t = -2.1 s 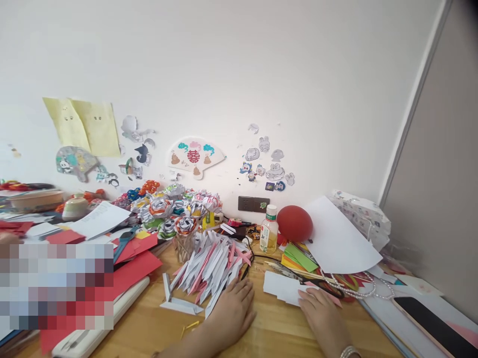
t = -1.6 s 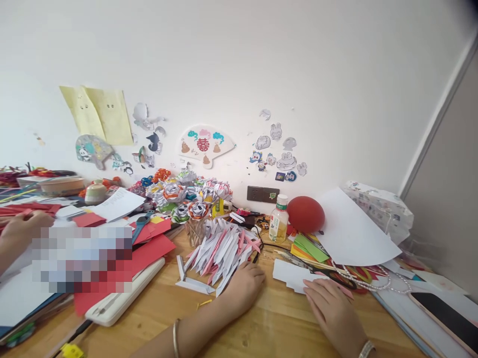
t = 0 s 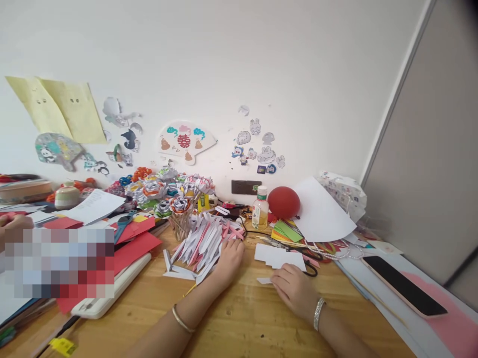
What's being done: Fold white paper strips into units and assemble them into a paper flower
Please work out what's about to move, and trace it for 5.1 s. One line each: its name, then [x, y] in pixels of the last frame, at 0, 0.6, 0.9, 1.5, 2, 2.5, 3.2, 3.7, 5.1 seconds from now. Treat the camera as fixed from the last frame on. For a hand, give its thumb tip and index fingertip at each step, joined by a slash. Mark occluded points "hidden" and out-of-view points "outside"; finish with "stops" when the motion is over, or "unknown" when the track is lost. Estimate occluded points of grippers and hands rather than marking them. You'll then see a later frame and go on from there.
white paper strip: [270, 281] [269, 283] [269, 288] stops
left hand: [239, 254]/[244, 256] [260, 299]/[264, 299] [271, 321]/[274, 307] [275, 324]/[277, 306] [277, 325]/[277, 304] [277, 326]/[278, 302] [276, 321]/[275, 299] [279, 327]/[275, 304] [261, 285]/[265, 286]
right hand: [276, 281]/[272, 287] [271, 289]/[269, 292] [272, 286]/[270, 287] [269, 287]/[269, 285] [270, 287]/[268, 284] [271, 288]/[269, 284] [271, 287]/[270, 284] [280, 292]/[275, 277] [280, 296]/[271, 298]

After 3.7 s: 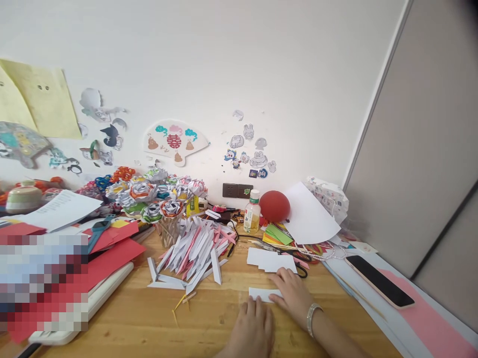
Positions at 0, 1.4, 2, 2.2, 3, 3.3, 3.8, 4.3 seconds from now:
white paper strip: [264, 295] [264, 293] [263, 288] [264, 287] stops
left hand: [272, 331]/[268, 307] [255, 289]/[259, 290] [259, 308]/[261, 314] [259, 308]/[262, 312] [263, 296]/[262, 299] stops
right hand: [272, 295]/[268, 280] [274, 299]/[265, 301] [272, 302]/[268, 304] [270, 304]/[269, 305] [268, 298]/[272, 298] [268, 296]/[271, 298] [270, 295]/[271, 297] [266, 306]/[270, 291]

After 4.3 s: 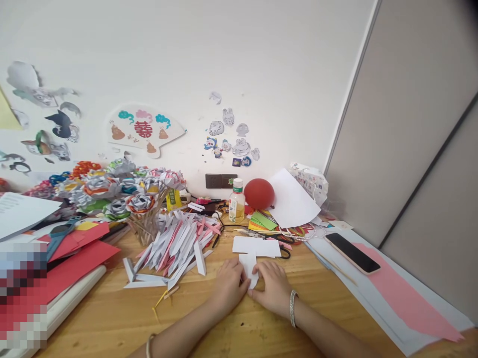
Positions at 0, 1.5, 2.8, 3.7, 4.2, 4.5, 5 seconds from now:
white paper strip: [249, 271] [249, 271] [246, 285] [247, 276] stops
left hand: [246, 280]/[245, 283] [244, 279]/[233, 276] [236, 277]/[251, 269] [246, 285]/[242, 288] [242, 292]/[243, 289] [243, 284]/[245, 285] [246, 288]/[246, 295]
right hand: [252, 290]/[255, 277] [259, 278]/[259, 274] [257, 277]/[251, 282] [254, 287]/[254, 287] [253, 283]/[255, 283] stops

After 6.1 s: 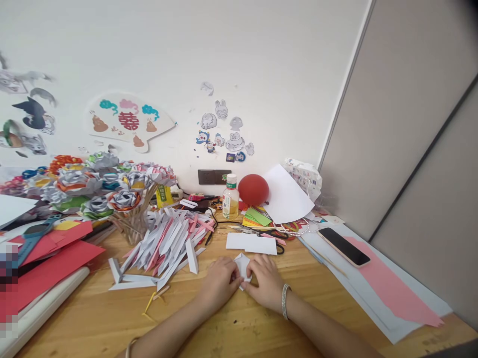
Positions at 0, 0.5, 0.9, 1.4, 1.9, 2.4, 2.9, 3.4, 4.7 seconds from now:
left hand: [240, 277]/[237, 280] [240, 278]/[237, 279] [234, 273]/[231, 266] [233, 271]/[241, 259] [234, 271]/[245, 266] [235, 269]/[238, 276] [236, 272]/[234, 279] [234, 265]/[235, 272] [238, 281]/[242, 271]
right hand: [244, 283]/[249, 277] [252, 273]/[253, 271] [245, 285]/[251, 270] [248, 282]/[249, 269] [249, 293]/[243, 271] [255, 279]/[256, 272] [256, 270]/[255, 273] [254, 269]/[258, 272] [254, 267]/[256, 266]

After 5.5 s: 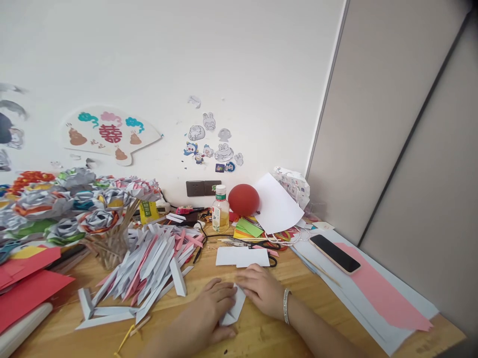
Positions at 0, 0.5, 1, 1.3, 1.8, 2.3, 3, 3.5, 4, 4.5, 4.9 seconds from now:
white paper strip: [234, 304] [233, 288] [232, 290] [232, 291] [232, 288] [233, 284] stops
left hand: [236, 330]/[241, 305] [219, 293]/[222, 300] [216, 292]/[214, 303] [219, 292]/[217, 303] [219, 291]/[219, 297] [222, 282]/[222, 289] [223, 288]/[222, 290] [218, 288]/[220, 289] unknown
right hand: [243, 291]/[233, 286] [246, 295]/[241, 282] [244, 287]/[247, 293] [243, 292]/[245, 296] [244, 289]/[244, 291] [244, 286]/[245, 288] [247, 284]/[247, 287] [247, 283]/[247, 286] [247, 286]/[247, 288] [247, 282]/[249, 285] [247, 282]/[249, 284]

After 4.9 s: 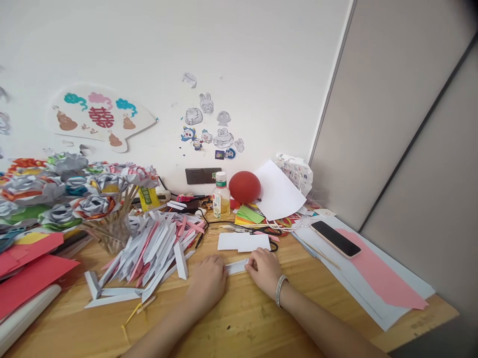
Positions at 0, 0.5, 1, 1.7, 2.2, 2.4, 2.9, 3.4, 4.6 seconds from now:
white paper strip: [237, 267] [237, 268] [235, 269] [231, 280] [235, 276] [234, 279] [228, 283] [230, 285] [233, 275]
left hand: [223, 268]/[223, 274] [227, 272]/[232, 273] [229, 269]/[228, 275] [226, 278]/[226, 276] [227, 278]/[230, 287] [226, 281]/[232, 290] [228, 285]/[234, 285] [234, 282]/[230, 287] [228, 278]/[227, 294]
right hand: [248, 266]/[250, 268] [248, 265]/[244, 265] [241, 265]/[242, 270] [237, 284]/[239, 282] [240, 271]/[241, 279] [241, 271]/[240, 278] [237, 280]/[234, 279] [237, 283]/[231, 281] [241, 273]/[237, 275]

